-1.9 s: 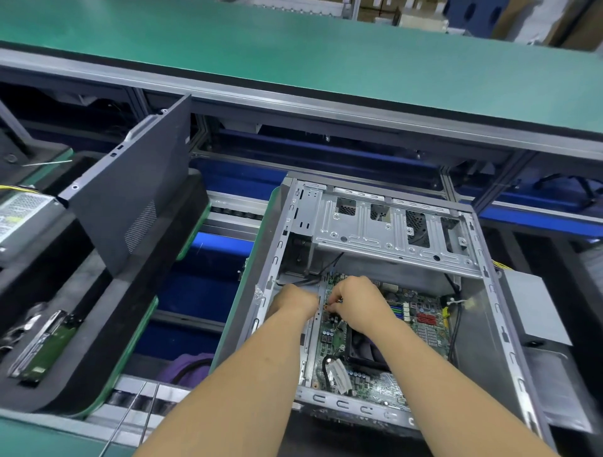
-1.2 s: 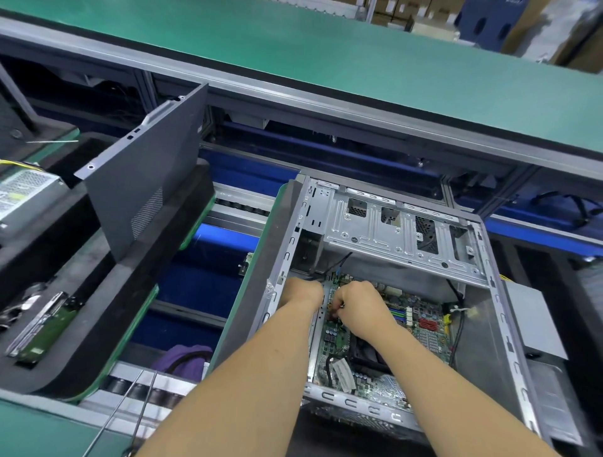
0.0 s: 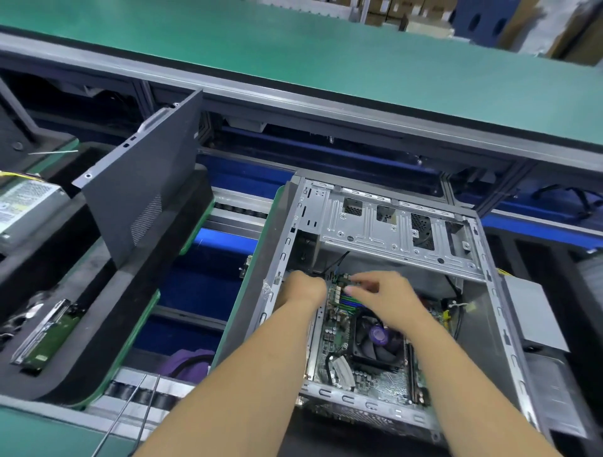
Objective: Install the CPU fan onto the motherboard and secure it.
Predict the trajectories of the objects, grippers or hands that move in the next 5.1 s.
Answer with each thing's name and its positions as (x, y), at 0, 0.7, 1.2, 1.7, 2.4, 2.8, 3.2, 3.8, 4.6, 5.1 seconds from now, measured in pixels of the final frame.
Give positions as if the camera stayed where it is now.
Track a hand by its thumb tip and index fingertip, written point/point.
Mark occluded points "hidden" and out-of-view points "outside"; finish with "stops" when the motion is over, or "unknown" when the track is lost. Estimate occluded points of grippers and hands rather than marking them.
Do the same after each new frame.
black corded electric screwdriver: (139, 440) (139, 440) (139, 440) (139, 440) (139, 440) (139, 440) (139, 440) outside outside outside
orange-handled screwdriver: (106, 436) (106, 436) (106, 436) (106, 436) (106, 436) (106, 436) (106, 436) outside outside outside
left hand: (312, 285)/(312, 288) (380, 370)/(386, 307) (379, 375)/(386, 314) (383, 371)/(386, 313) (382, 309)/(377, 307) (280, 357)/(278, 345) outside outside outside/(20, 454) outside
right hand: (345, 294)/(347, 282) (392, 325)/(394, 324) (435, 330)/(422, 334) (392, 319)/(401, 333) (401, 293)/(391, 289) (303, 375)/(297, 342) outside outside outside outside

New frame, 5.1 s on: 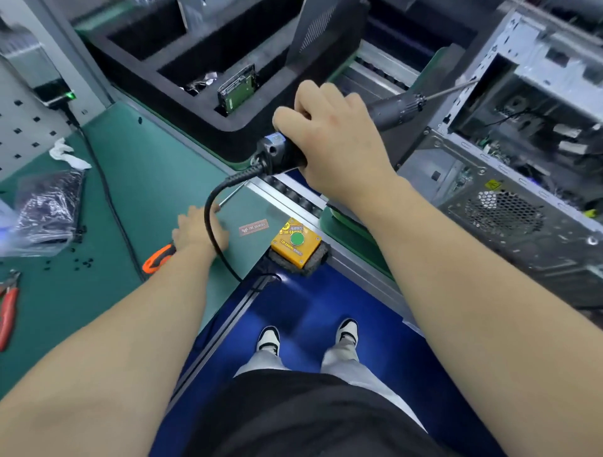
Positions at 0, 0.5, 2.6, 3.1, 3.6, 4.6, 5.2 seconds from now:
black corded electric screwdriver: (344, 130) (297, 154) hidden outside outside outside outside
orange-handled screwdriver: (184, 240) (167, 258) hidden hidden hidden hidden hidden
left hand: (218, 231)/(218, 213) (185, 249)/(189, 236) unknown
right hand: (325, 141)/(294, 122) (290, 166)/(259, 150) unknown

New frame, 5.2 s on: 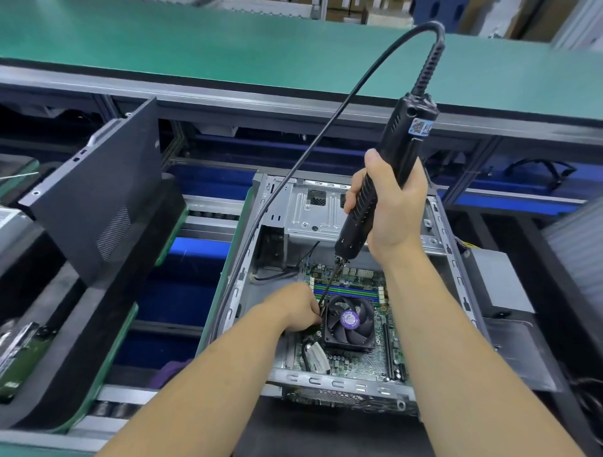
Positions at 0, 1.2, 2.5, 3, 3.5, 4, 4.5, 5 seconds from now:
black corded electric screwdriver: (386, 179) (368, 196) (357, 193) (351, 191) (350, 195) (360, 197) (340, 204) (401, 176)
left hand: (318, 318)/(308, 326) (340, 333)/(302, 330) (340, 329)/(302, 335) (340, 330)/(304, 334) (340, 329)/(304, 335) (340, 330)/(304, 335) (339, 329)/(304, 335) (343, 330)/(300, 314)
right hand: (366, 152)/(372, 162) (386, 161)/(337, 188) (359, 172)/(328, 188) (350, 186)/(325, 183) (349, 187)/(322, 188) (364, 189)/(327, 191) (334, 200)/(309, 197) (420, 145)/(370, 164)

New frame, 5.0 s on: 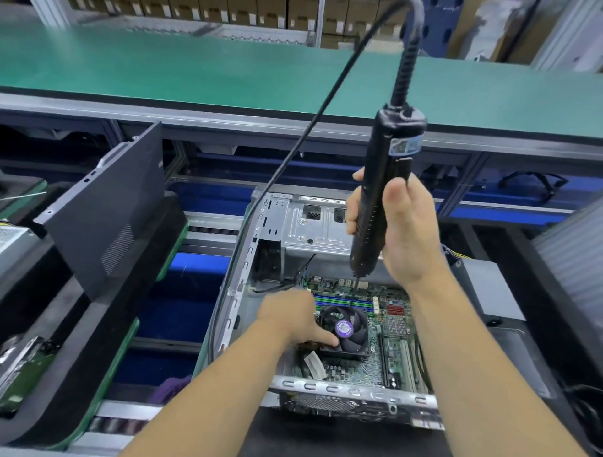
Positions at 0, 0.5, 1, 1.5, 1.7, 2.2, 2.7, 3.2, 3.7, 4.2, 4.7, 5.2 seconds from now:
black corded electric screwdriver: (383, 193) (478, 228) (472, 236) (467, 240) (462, 242) (434, 253) (463, 252) (465, 249) (467, 246) (458, 253) (448, 249) (453, 251)
left hand: (340, 339)/(298, 324) (376, 372)/(371, 303) (368, 367)/(368, 305) (368, 366)/(368, 306) (369, 367)/(366, 308) (370, 367)/(356, 319) (372, 368)/(365, 313) (370, 368)/(364, 313) (370, 367)/(367, 311) (372, 368)/(366, 312) stops
right hand: (395, 167)/(358, 182) (523, 202)/(440, 219) (509, 207)/(432, 229) (505, 209)/(428, 230) (494, 215)/(423, 233) (450, 250)/(394, 249) (486, 244)/(414, 248) (499, 229)/(419, 242) (504, 226)/(421, 240) (484, 235)/(416, 249) (469, 243)/(402, 247) (479, 240)/(406, 243)

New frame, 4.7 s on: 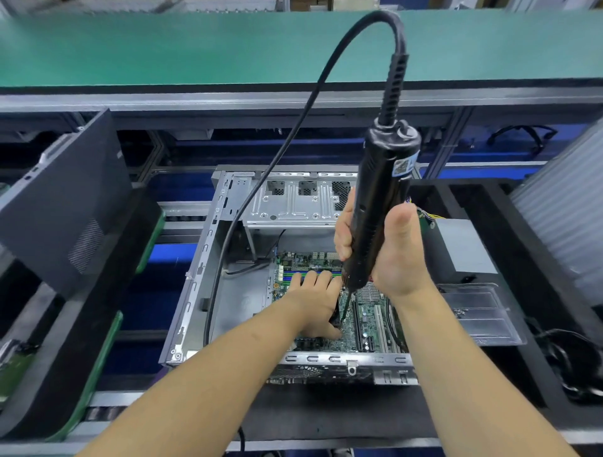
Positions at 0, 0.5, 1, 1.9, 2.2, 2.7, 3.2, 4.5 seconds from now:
black corded electric screwdriver: (377, 207) (383, 209) (410, 169) (381, 177) (369, 185) (390, 185) (386, 151) (290, 170)
left hand: (343, 336)/(335, 285) (342, 335)/(335, 285) (342, 334)/(340, 275) (331, 334)/(324, 278) (332, 332)/(323, 277) (332, 332)/(324, 275) (340, 336)/(325, 277) (300, 314)/(286, 305)
right hand: (386, 197)/(341, 211) (396, 193)/(345, 207) (437, 137)/(367, 172) (403, 146)/(358, 180) (380, 162)/(338, 188) (407, 165)/(356, 184) (409, 123)/(347, 153) (300, 139)/(275, 174)

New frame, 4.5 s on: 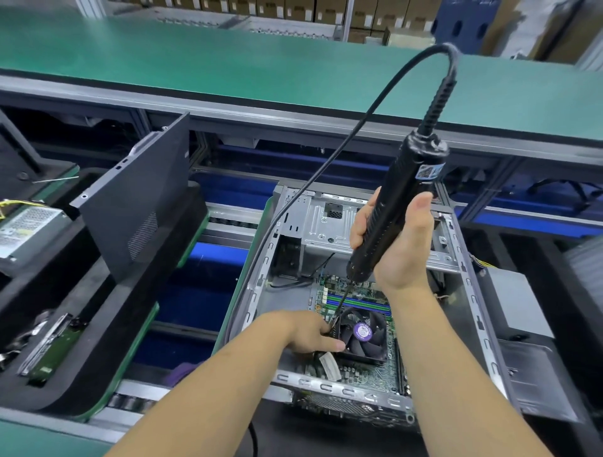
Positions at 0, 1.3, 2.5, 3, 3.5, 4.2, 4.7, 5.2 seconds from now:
black corded electric screwdriver: (396, 207) (368, 218) (395, 217) (407, 237) (399, 236) (375, 240) (366, 241) (375, 243)
left hand: (345, 343)/(326, 328) (345, 345)/(317, 347) (330, 369)/(320, 319) (328, 355)/(307, 355) (337, 369)/(306, 360) (323, 309)/(322, 313) (355, 334)/(352, 315) (353, 333)/(346, 316)
right hand: (421, 182)/(371, 207) (380, 193)/(340, 218) (419, 193)/(360, 219) (433, 218)/(367, 240) (424, 213)/(360, 238) (390, 223)/(336, 249) (378, 228)/(325, 253) (386, 230)/(333, 257)

